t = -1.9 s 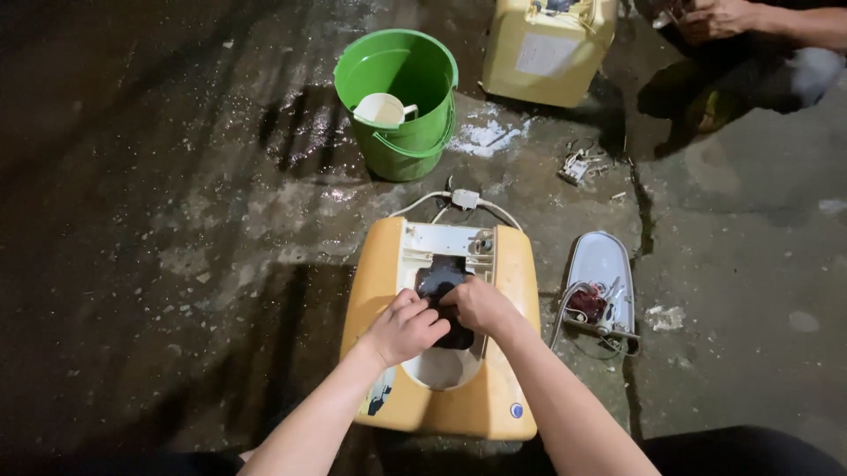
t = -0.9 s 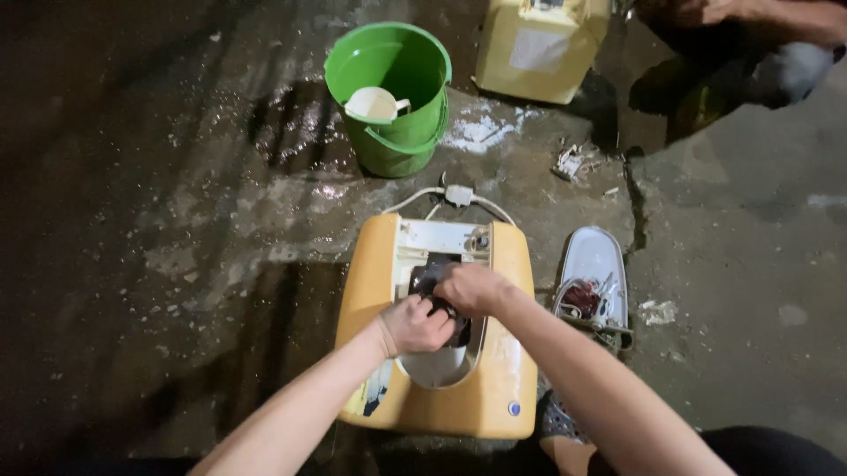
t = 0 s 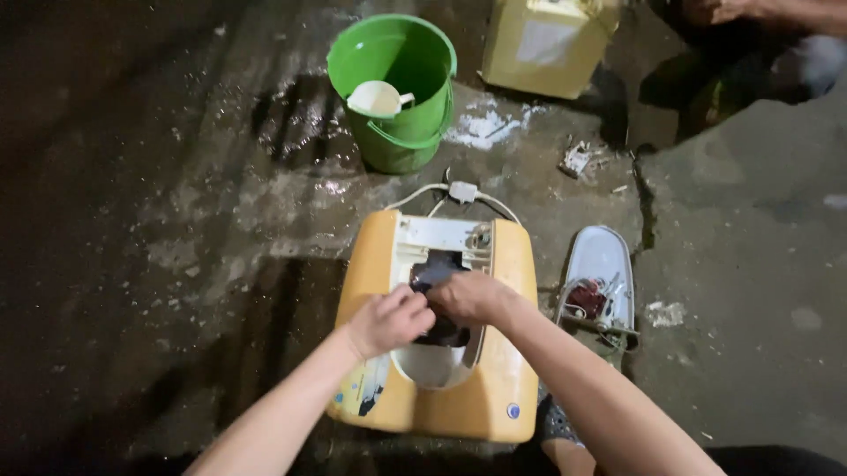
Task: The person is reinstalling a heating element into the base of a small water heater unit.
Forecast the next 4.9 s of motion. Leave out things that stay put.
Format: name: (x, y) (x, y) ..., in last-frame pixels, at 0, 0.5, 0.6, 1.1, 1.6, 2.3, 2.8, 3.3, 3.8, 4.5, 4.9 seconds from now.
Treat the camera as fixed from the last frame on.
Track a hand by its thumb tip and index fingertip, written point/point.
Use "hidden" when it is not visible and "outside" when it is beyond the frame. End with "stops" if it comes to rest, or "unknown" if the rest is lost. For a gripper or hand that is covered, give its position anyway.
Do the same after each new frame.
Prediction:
black rubber gasket ring: (431, 294) (424, 306) (421, 312) (410, 307) (415, 313) (429, 307) (425, 309) (419, 268) (395, 290) (382, 356) (392, 349)
left hand: (431, 310)/(417, 323) (397, 325)/(415, 307) (402, 327)/(416, 293) (395, 302)/(394, 293) (400, 309)/(395, 300) (405, 283)/(407, 274) (405, 293)/(410, 276) (403, 270)/(410, 255) (378, 270)/(387, 260) (421, 313)/(417, 307) (427, 296)/(420, 295)
right hand: (442, 306)/(451, 309) (440, 313)/(438, 302) (440, 313)/(438, 302) (443, 310)/(452, 292) (437, 317)/(444, 306) (454, 302)/(451, 305) (451, 300)/(449, 302) (443, 311)/(444, 298) (445, 307)/(445, 292) (448, 316)/(445, 301) (455, 308)/(447, 286)

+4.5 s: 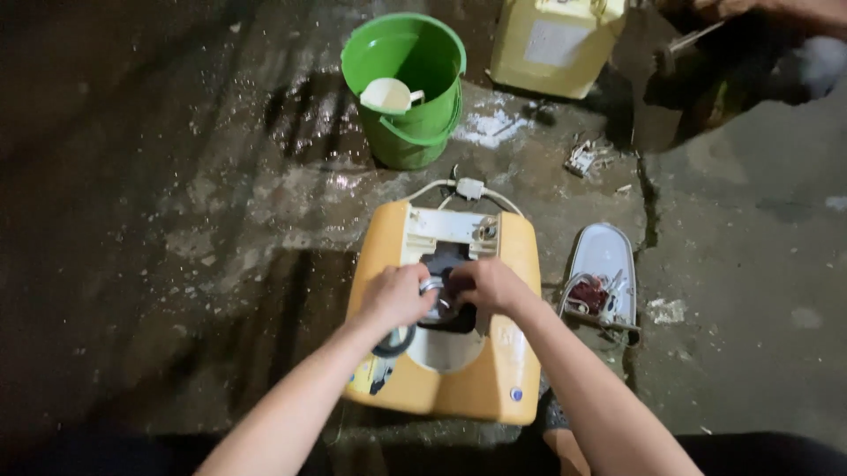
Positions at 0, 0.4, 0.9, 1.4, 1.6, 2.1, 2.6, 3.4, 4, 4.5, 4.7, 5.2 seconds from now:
black rubber gasket ring: (393, 336) (402, 330) (398, 324) (398, 326) (399, 326) (412, 335) (422, 349) (420, 336) (417, 288) (417, 291) (425, 297) (429, 299)
left hand: (432, 295)/(427, 290) (437, 279)/(430, 279) (418, 275)/(411, 278) (424, 278)/(417, 275) (424, 279)/(419, 275) (425, 286)/(429, 279) (424, 292)/(426, 297) (438, 278)/(419, 282) (404, 253)/(420, 252) (408, 278)/(416, 271) (413, 279)/(415, 273) (406, 282)/(412, 282)
right hand: (458, 300)/(454, 285) (464, 294)/(456, 272) (455, 297)/(445, 271) (455, 302)/(453, 273) (452, 301)/(455, 280) (459, 294)/(459, 278) (459, 297)/(458, 301) (456, 289)/(460, 297) stops

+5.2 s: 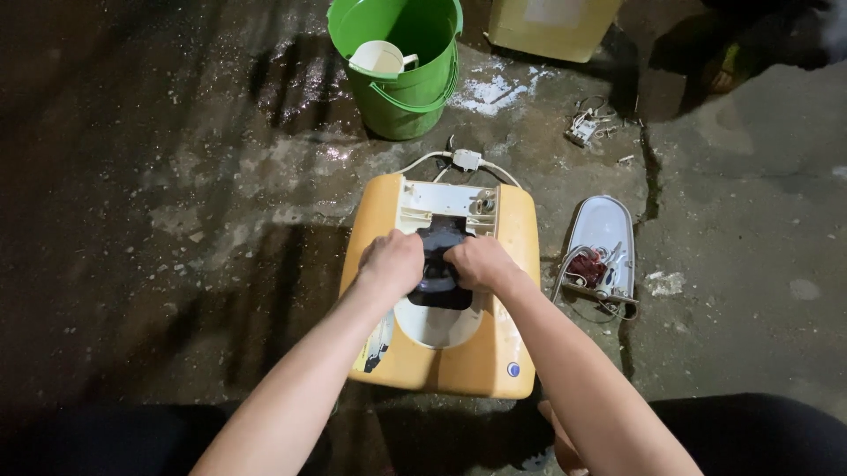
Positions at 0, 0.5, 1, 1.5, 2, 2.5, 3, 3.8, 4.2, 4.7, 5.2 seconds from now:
black rubber gasket ring: (429, 275) hidden hidden hidden (382, 260) (382, 244) (380, 245) (441, 253) (505, 251) (519, 242) (467, 255)
left hand: (405, 258)/(411, 258) (425, 275)/(424, 275) (427, 280)/(433, 283) (420, 271)/(430, 277) (393, 246)/(399, 241) (387, 242)/(385, 214) (383, 243)/(390, 221) (441, 242)/(450, 221) (452, 277)/(448, 283) (453, 285)/(447, 274) (442, 257)/(448, 249)
right hand: (461, 274)/(460, 268) (461, 271)/(460, 266) (460, 271)/(461, 268) (460, 271)/(466, 267) (444, 268)/(448, 267) (436, 264)/(442, 270) (439, 254)/(450, 263) (463, 253)/(472, 234) (482, 243)/(490, 224) (489, 243)/(491, 221) (489, 242)/(479, 219)

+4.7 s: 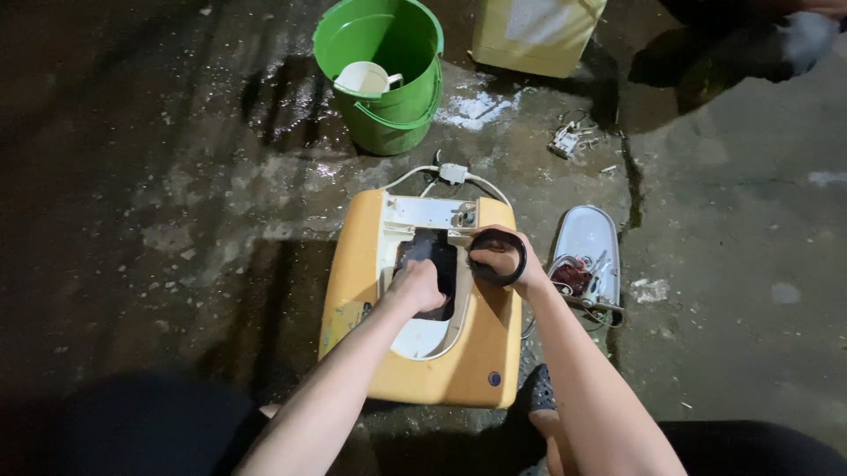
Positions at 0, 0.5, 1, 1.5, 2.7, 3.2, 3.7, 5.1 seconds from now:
black rubber gasket ring: (496, 257) (448, 270) (455, 279) (450, 290) (452, 261) (455, 254) (459, 310) (435, 317)
metal heating element with oval flange: hidden (425, 273) (422, 277) (424, 287) (427, 289) (411, 269) (425, 277) (408, 309)
left hand: (435, 299)/(430, 288) (420, 273)/(427, 265) (408, 275)/(422, 269) (411, 274)/(421, 268) (421, 284)/(426, 277) (420, 285)/(426, 278) (417, 284)/(424, 266) (411, 307)/(419, 289)
right hand: (466, 258)/(469, 236) (467, 257)/(458, 234) (470, 276)/(470, 265) (470, 282)/(469, 275) (480, 259)/(464, 239) (483, 250)/(472, 234) (458, 284)/(445, 275) (445, 288)/(436, 284)

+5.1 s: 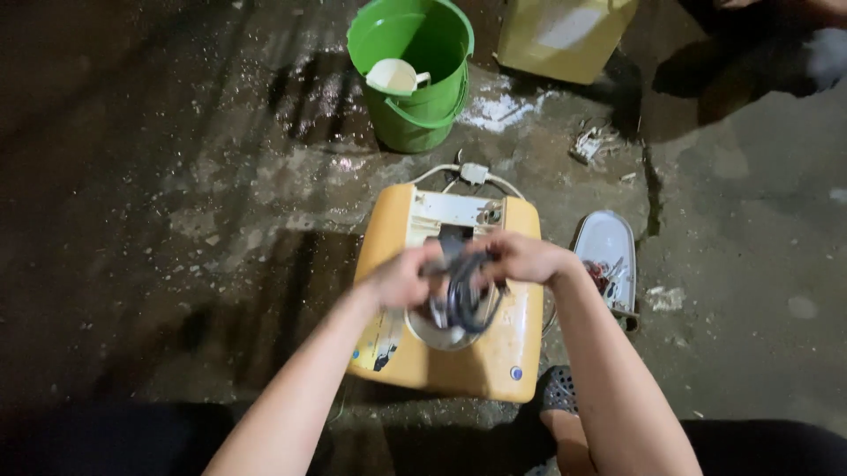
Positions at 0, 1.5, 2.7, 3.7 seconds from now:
black rubber gasket ring: (472, 294) (501, 304) (629, 277) (609, 278)
metal heating element with oval flange: (447, 284) (469, 273) (607, 285) (597, 281)
left hand: (442, 287)/(450, 271) (442, 288)/(419, 303) (419, 286)/(386, 246) (500, 300)/(461, 305)
right hand: (475, 271)/(466, 267) (496, 284)/(486, 258) (634, 280)/(636, 290) (541, 211)/(547, 221)

